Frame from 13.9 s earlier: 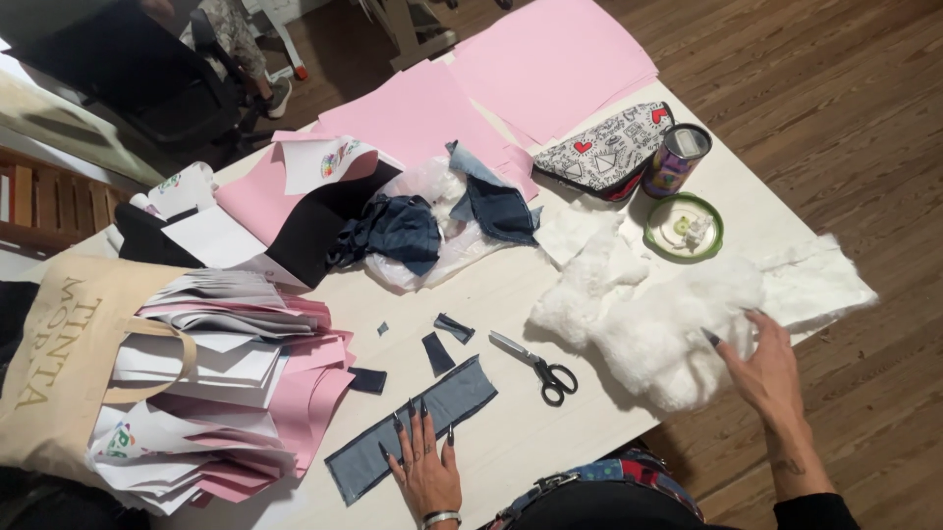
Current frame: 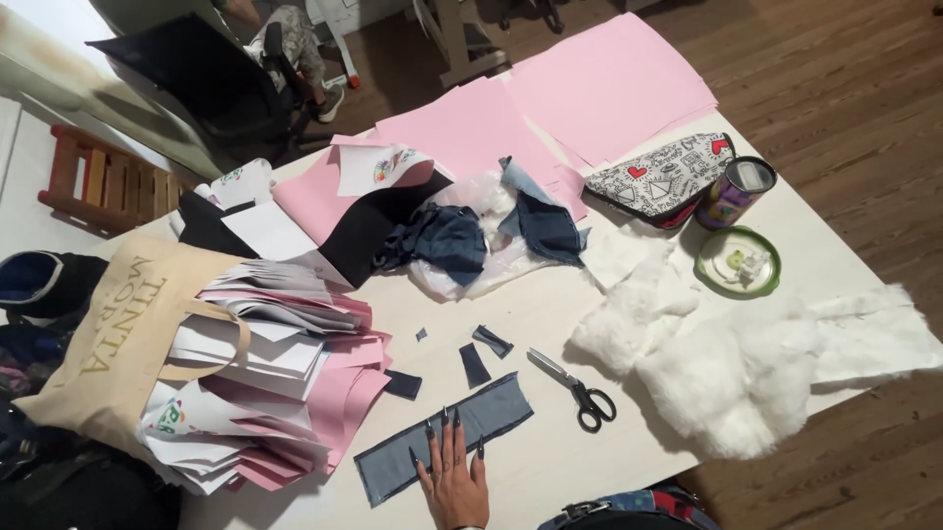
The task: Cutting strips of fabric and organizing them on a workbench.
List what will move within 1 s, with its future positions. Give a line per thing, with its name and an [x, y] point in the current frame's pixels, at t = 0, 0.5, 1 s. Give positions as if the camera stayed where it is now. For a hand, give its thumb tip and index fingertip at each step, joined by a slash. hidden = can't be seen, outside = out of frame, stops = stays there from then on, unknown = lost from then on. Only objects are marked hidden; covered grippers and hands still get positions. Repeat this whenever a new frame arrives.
left hand: [479, 459]/[457, 428] [480, 460]/[458, 427] [478, 480]/[458, 446]

